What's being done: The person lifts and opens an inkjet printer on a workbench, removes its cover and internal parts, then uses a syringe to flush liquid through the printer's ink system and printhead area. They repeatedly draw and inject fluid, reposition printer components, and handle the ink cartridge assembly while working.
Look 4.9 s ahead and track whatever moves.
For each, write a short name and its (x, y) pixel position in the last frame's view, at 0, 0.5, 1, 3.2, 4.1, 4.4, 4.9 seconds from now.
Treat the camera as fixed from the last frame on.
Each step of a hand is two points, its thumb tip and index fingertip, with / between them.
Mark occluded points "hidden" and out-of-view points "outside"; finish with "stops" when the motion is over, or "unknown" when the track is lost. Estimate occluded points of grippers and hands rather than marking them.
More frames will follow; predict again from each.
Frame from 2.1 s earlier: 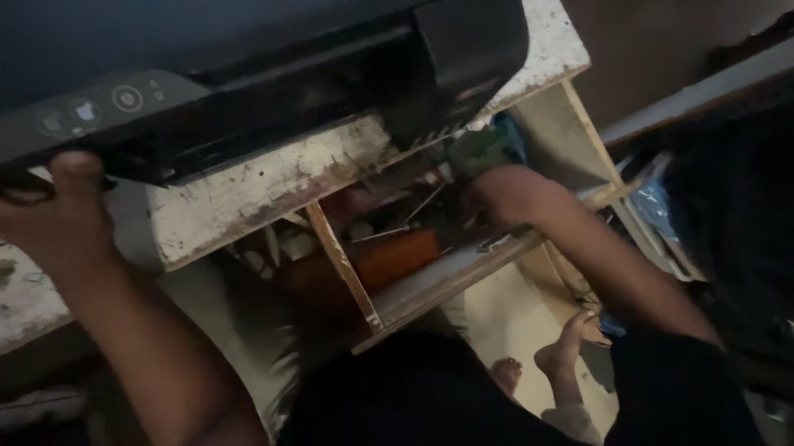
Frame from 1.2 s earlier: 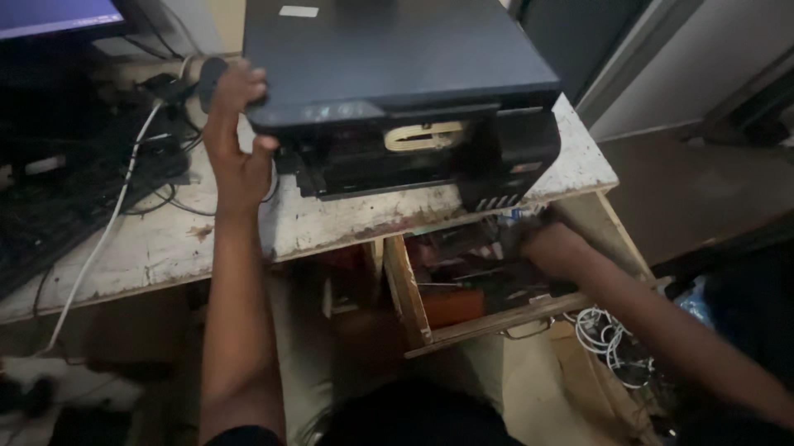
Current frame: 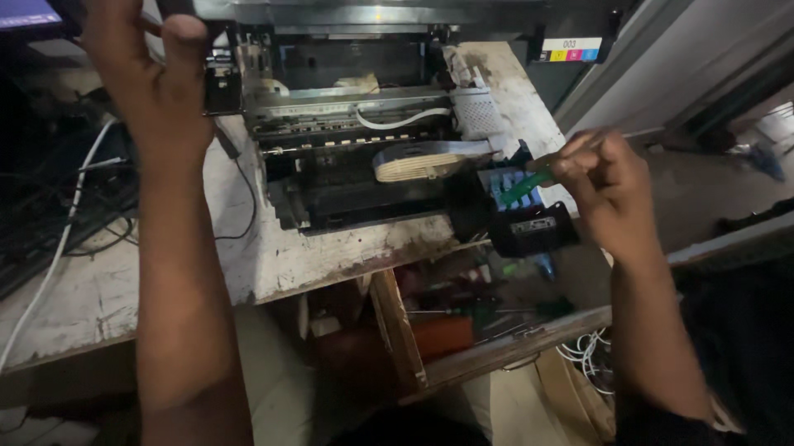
black inkjet printer: (385, 142) (381, 145) (392, 139) (384, 132) (384, 129) (383, 125) (392, 129)
black printer top cover: (397, 12) (394, 20) outside outside outside outside outside
long green-handled screwdriver: (546, 171) (510, 154) (518, 131) (342, 132) (317, 121) (324, 118) (334, 118)
left hand: (196, 39)/outside (200, 40)/(179, 2) outside outside outside outside outside
right hand: (561, 162)/(572, 165) (513, 146)/(515, 140) (526, 120)/(521, 118) (336, 135)/(344, 138) (322, 137)/(322, 134) (333, 141)/(323, 136) (336, 139)/(334, 133)

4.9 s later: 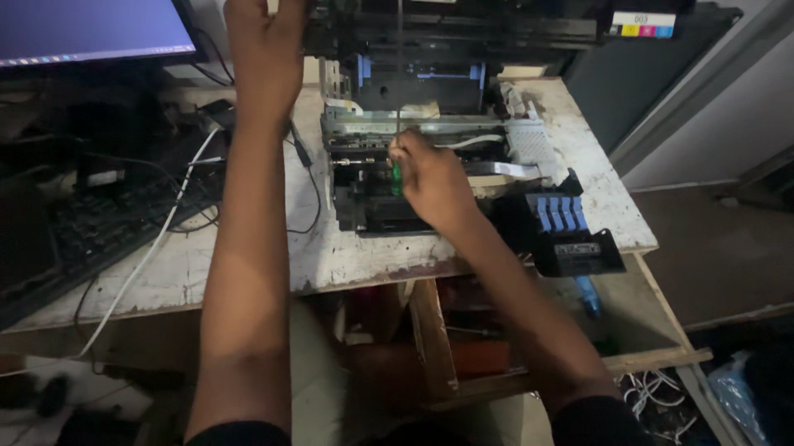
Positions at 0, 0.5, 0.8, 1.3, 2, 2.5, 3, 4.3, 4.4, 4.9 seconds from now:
black inkjet printer: (449, 146) (456, 159) (442, 161) (445, 163) (459, 175) (414, 154) (422, 149) (377, 193) (375, 194) (394, 186)
black printer top cover: (478, 22) (456, 29) (428, 57) (447, 53) (601, 107) (515, 109) (531, 118) hidden hidden hidden
long green-handled screwdriver: (398, 136) (377, 84) stops
wooden drawer: (546, 332) (546, 332) (546, 332) (546, 332) (546, 332) (546, 332) (546, 332) (546, 332) (546, 332) (544, 353)
left hand: outside (314, 186)/(281, 154) (355, 236)/(344, 224) (345, 216)/(339, 212) (334, 173)/(325, 132) (318, 218)/(320, 197) (365, 266)/(351, 233) (288, 268)/(278, 255) (277, 274)/(262, 255) (316, 240)/(285, 210)
right hand: (397, 155)/(396, 150) (474, 257)/(511, 197) (626, 205)/(597, 195) (579, 217)/(561, 195) (401, 343)/(462, 271) (386, 334)/(390, 261) (432, 182)/(430, 161) (564, 332)/(547, 304) (542, 346)/(536, 338) (533, 417)/(546, 422)

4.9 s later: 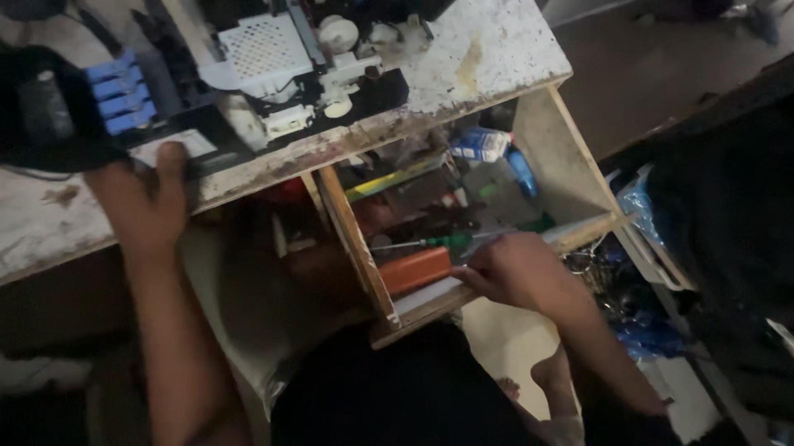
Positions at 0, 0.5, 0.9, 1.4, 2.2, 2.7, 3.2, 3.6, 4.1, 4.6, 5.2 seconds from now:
black inkjet printer: (248, 56) (250, 46) (254, 45) (254, 56) (262, 50) (252, 23) (252, 25) (249, 18) (250, 18) (247, 19) (249, 6)
clear plastic box with yellow edge: (391, 171) (393, 177) (413, 193) (406, 186) (403, 192) (413, 180) stops
left hand: (176, 152)/(116, 121) (179, 142)/(130, 115) (180, 138)/(135, 119) (174, 148)/(138, 132) (179, 147)/(135, 125) (185, 143)/(146, 137) (185, 143)/(147, 143) (184, 139)/(148, 140) (185, 140)/(141, 135) (181, 139)/(136, 132) (213, 158)/(207, 199)
right hand: (463, 277)/(476, 278) (398, 206)/(377, 174) (415, 208)/(409, 200) (429, 167)/(444, 152) (378, 194)/(357, 168) (363, 199)/(337, 161) (361, 179)/(356, 163) (363, 192)/(334, 146) (362, 194)/(335, 150) (359, 196)/(334, 160) (485, 96)/(489, 78)

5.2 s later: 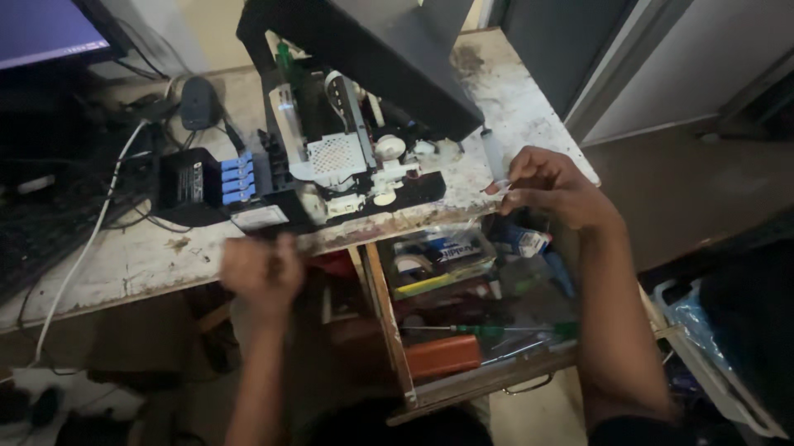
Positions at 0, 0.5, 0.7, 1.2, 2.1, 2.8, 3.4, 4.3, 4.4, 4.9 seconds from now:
clear plastic syringe: (494, 159) (465, 166) (467, 163) (491, 149) (487, 151) (486, 151) (487, 153) (485, 150) (484, 150) (488, 144)
left hand: (286, 228)/(274, 259) (429, 151)/(434, 140) (427, 161)/(436, 150) (438, 157)/(450, 148) (427, 159)/(434, 148) (434, 147)/(435, 138) (439, 151)/(442, 145) (426, 150)/(433, 143) (426, 149)/(436, 136) (422, 152)/(426, 136)
right hand: (512, 197)/(514, 183) (490, 197)/(485, 181) (492, 194)/(488, 177) (526, 171)/(521, 156) (520, 170)/(512, 160) (513, 163)/(512, 159) (507, 164)/(516, 161) (504, 162)/(510, 161) stops

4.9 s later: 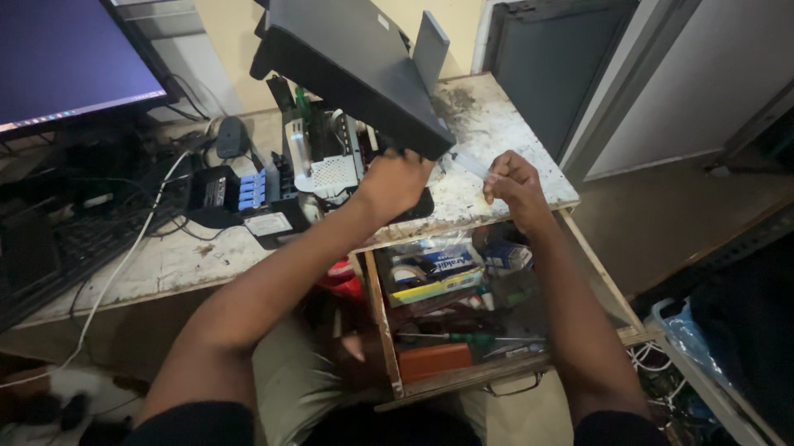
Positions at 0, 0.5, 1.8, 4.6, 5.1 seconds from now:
clear plastic syringe: (474, 166) (470, 168) (468, 172) hidden (477, 187)
left hand: (417, 174)/(420, 161) (415, 172)/(430, 144) (411, 176)/(427, 169) (257, 212)/(243, 205) (183, 243)/(188, 228)
right hand: (491, 176)/(497, 177) (488, 179)/(493, 178) (487, 183)/(491, 178) (513, 195)/(507, 193) (488, 206)/(473, 190)

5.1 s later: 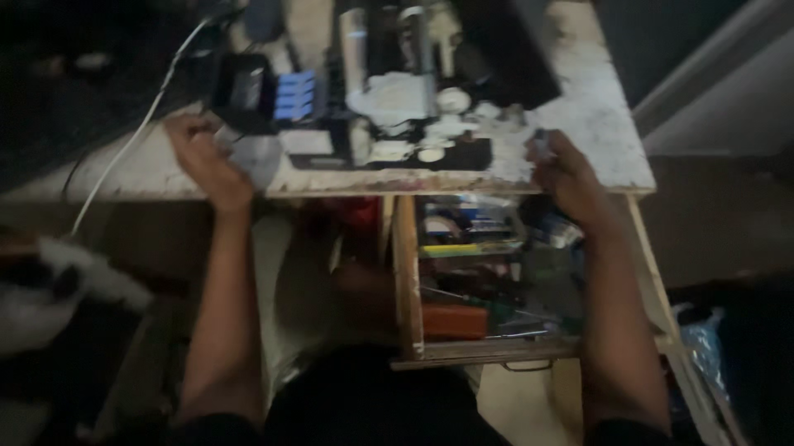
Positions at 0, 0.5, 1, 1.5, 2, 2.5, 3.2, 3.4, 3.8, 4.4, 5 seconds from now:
clear plastic syringe: (541, 146) (566, 126) (592, 109) (461, 188) (461, 162) (611, 135) (567, 142) (554, 138) (596, 138) (579, 149) (536, 130)
left hand: (198, 141)/(203, 122) (181, 133)/(185, 120) (369, 190)/(365, 187) (452, 180)/(471, 182) (428, 163)/(450, 160) (488, 296)/(495, 272) (492, 295)/(494, 269) (490, 292)/(496, 268) (491, 289)/(495, 263) (488, 285)/(493, 264) (481, 125)/(501, 113)
right hand: (546, 171)/(535, 149) (556, 146)/(561, 123) (571, 145)/(561, 135) (474, 217)/(462, 221) (500, 187)/(495, 172) (634, 116)/(631, 111) (575, 117)/(570, 116) (556, 119)/(560, 114) (632, 120)/(613, 112) (592, 118)/(588, 110) (550, 141)/(561, 124)

